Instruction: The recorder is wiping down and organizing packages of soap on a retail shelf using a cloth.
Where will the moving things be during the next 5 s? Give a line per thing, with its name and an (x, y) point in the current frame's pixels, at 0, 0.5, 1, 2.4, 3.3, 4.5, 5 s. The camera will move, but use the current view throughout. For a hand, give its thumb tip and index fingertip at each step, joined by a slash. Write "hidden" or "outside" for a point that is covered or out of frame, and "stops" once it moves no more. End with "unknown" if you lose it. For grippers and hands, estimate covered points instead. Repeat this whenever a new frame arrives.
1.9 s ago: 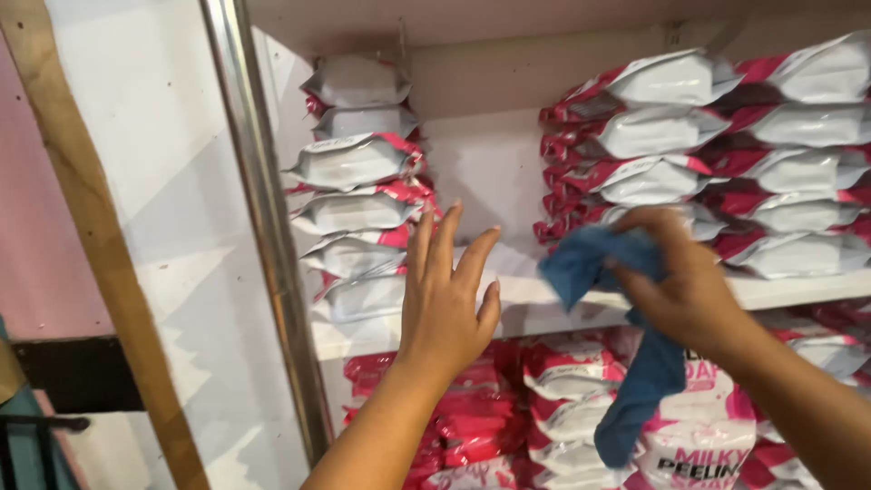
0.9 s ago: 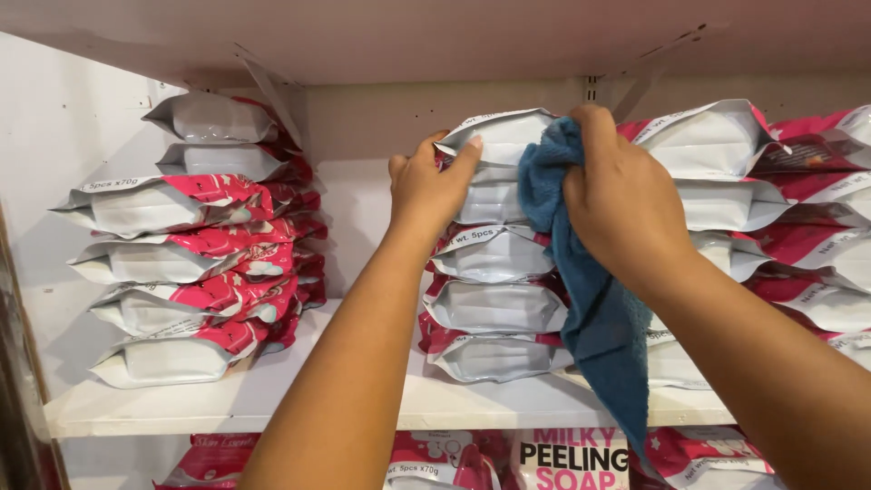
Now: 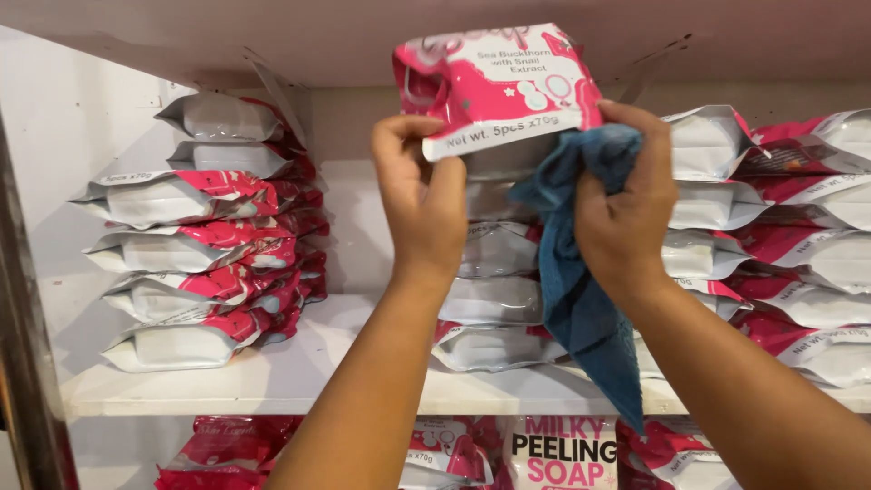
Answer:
blue cloth: (578, 252) (553, 420) (341, 405) outside outside outside outside
pink Beauty White soap pouch: (497, 95) (383, 265) (216, 330) outside outside outside (108, 468)
left hand: (449, 151)/(432, 127) (371, 243)/(377, 193) (346, 407)/(312, 319) outside/(246, 463) outside/(164, 446) outside/(203, 432) (126, 474)/(114, 437)
right hand: (595, 164)/(609, 120) (561, 338)/(527, 295) (349, 279)/(388, 246) (305, 455)/(308, 397) (377, 461)/(362, 439) (422, 441)/(416, 415) outside

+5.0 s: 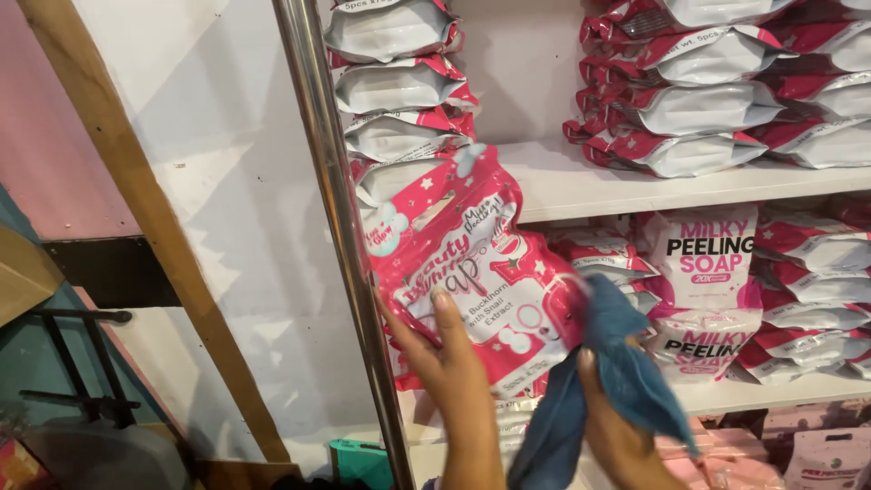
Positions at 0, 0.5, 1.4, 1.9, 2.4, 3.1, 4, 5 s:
blue cloth: (606, 367) (628, 357) (600, 338) (582, 189) (554, 211) (618, 247) outside (533, 87)
pink Beauty White soap pouch: (470, 279) (481, 268) (475, 215) (417, 145) (420, 144) (474, 87) (469, 128) (472, 94)
left hand: (441, 298)/(382, 286) (532, 306)/(402, 313) (533, 264)/(376, 270) (490, 194)/(332, 223) (491, 187)/(343, 206) (527, 140)/(404, 130) (524, 162)/(392, 158) (523, 155)/(441, 109)
right hand: (581, 366)/(573, 347) (587, 373)/(593, 350) (586, 295)/(576, 286) (533, 155)/(549, 134) (506, 180)/(504, 180) (584, 179)/(569, 158) (459, 12)/outside (500, 74)/(507, 36)

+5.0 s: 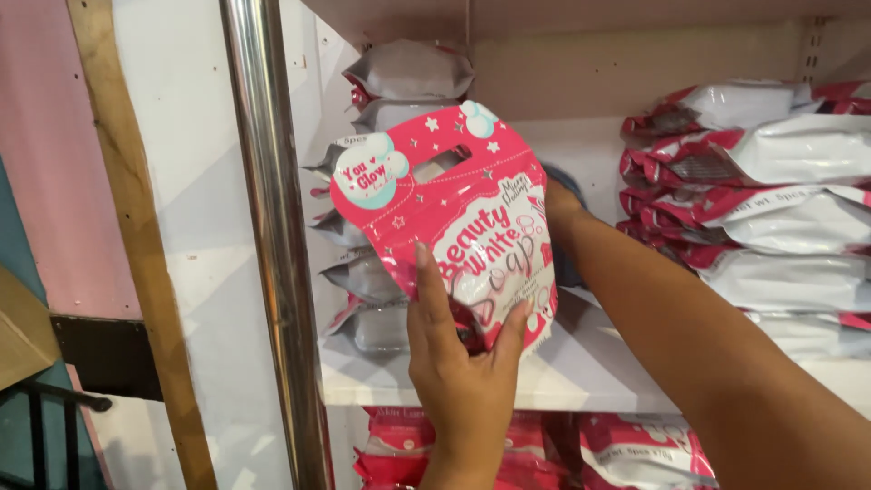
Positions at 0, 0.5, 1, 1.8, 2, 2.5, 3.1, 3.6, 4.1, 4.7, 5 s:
blue cloth: (565, 197) (545, 150) (567, 296) (719, 429) (688, 328) (583, 378) (706, 334) (700, 451) (652, 466) (665, 369) (669, 371)
pink Beauty White soap pouch: (463, 231) (468, 240) (453, 242) (462, 314) (487, 358) (454, 403) (509, 475) (539, 489) (474, 452) (478, 447) (545, 404)
left hand: (525, 306)/(417, 250) (522, 320)/(423, 258) (517, 317)/(412, 256) (498, 375)/(305, 270) (528, 437)/(357, 271) outside/(354, 335) outside/(319, 338) outside/(402, 344) outside/(363, 331) (435, 488)/(344, 307) (521, 431)/(344, 276)
right hand: (529, 181)/(540, 144) (522, 189)/(536, 151) (525, 254)/(525, 221) (715, 404)/(689, 341) (746, 360)/(750, 270) (603, 420)/(548, 332) (726, 299)/(724, 276) (615, 396)/(585, 384) (637, 352)/(586, 342) (638, 351)/(651, 328) (783, 294)/(734, 234)

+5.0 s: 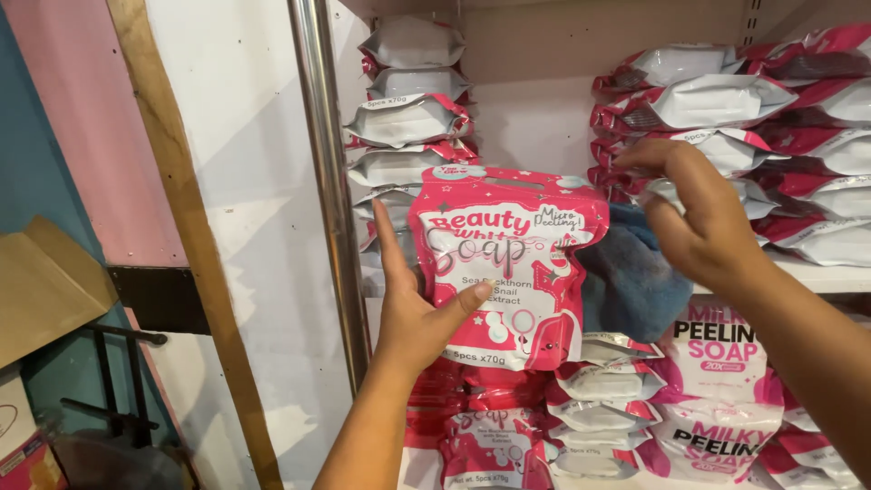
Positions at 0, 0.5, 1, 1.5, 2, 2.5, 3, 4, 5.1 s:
pink Beauty White soap pouch: (504, 269) (565, 265) (624, 255) (602, 206) (596, 146) (547, 149) (526, 213) (530, 216) (512, 214)
left hand: (489, 285)/(374, 200) (576, 280)/(432, 177) (608, 290)/(534, 184) (600, 222)/(542, 170) (586, 166)/(486, 124) (526, 245)/(528, 245) (536, 258)/(523, 253) (542, 258)/(528, 239) (526, 264)/(514, 243)
right hand: (655, 198)/(627, 162) (589, 324)/(544, 202) (666, 277)/(611, 185) (640, 189)/(626, 160) (630, 165)/(675, 78) (545, 152)/(565, 97) (541, 187)/(562, 201) (535, 220)/(543, 202) (546, 213)/(546, 210)

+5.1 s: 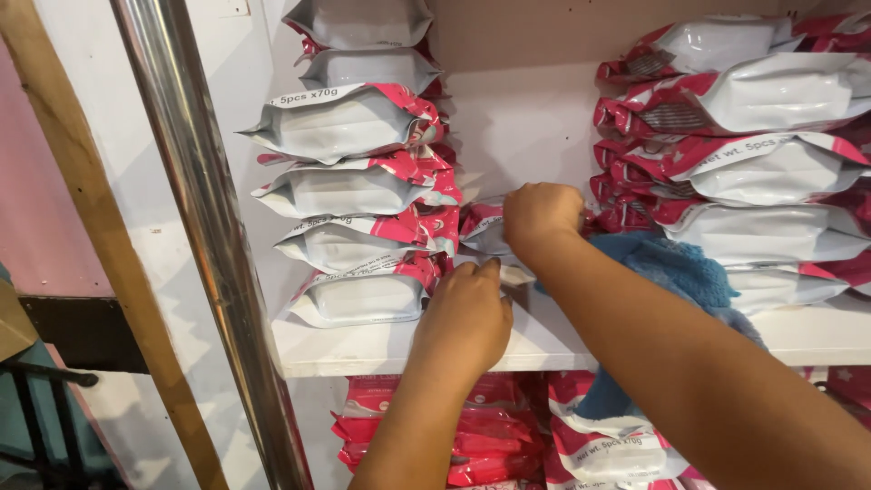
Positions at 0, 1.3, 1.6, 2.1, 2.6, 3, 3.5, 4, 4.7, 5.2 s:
blue cloth: (653, 293) (741, 168) (667, 204) (701, 203) (764, 193) (760, 367) (670, 434) (568, 380) outside outside
pink Beauty White soap pouch: (762, 95) (762, 95) (704, 89) (706, 94) (687, 123) (683, 253) (518, 430) (465, 445) (402, 446) (380, 457)
left hand: (505, 301)/(492, 271) (645, 158)/(614, 139) (674, 112)/(622, 85) (647, 99)/(629, 114) (561, 130)/(572, 116) (570, 293)/(546, 213) (461, 399)/(475, 343) (443, 462)/(435, 406) outside/(373, 437) outside
right hand: (534, 227)/(534, 222) (799, 153)/outside (716, 239)/(735, 171) (760, 222)/(815, 171) (830, 210)/outside (782, 281)/(714, 260) (649, 414)/(628, 389) (503, 422)/(525, 338) outside outside

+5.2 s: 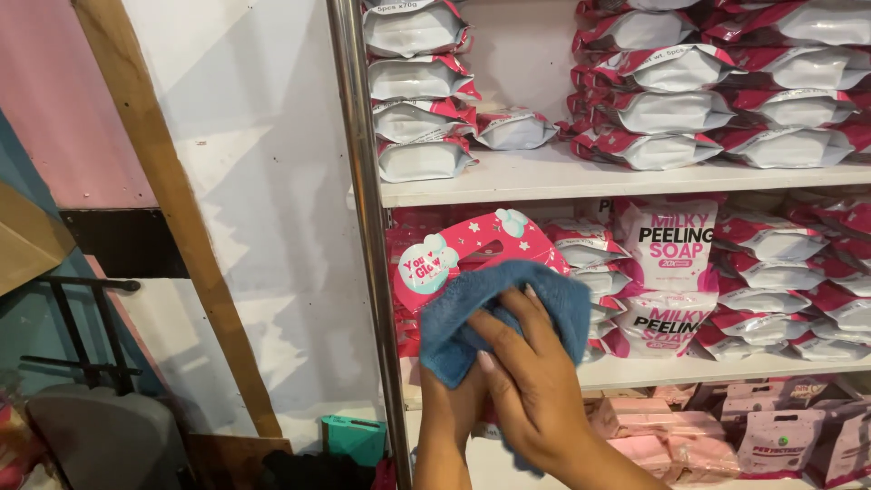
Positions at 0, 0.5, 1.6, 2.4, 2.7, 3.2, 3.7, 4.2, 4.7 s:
blue cloth: (504, 313) (551, 322) (638, 316) (592, 328) (536, 374) (588, 231) (600, 296) (590, 405) (485, 276)
pink Beauty White soap pouch: (476, 279) (468, 302) (516, 298) (492, 286) (460, 265) (535, 289) (520, 307) (548, 313) (602, 329)
left hand: (499, 339)/(477, 298) (495, 331)/(471, 307) (532, 319)/(494, 291) (517, 305)/(479, 276) (476, 288)/(436, 266) (489, 306)/(478, 277) (485, 299)/(443, 262) (505, 293)/(461, 266) (553, 315)/(512, 244)
right hand: (495, 352)/(483, 309) (553, 331)/(551, 303) (645, 279)/(640, 255) (573, 287)/(586, 261) (525, 352)/(531, 312) (610, 248)/(572, 237) (617, 267)/(597, 233) (633, 258)/(607, 249) (623, 258)/(598, 250)

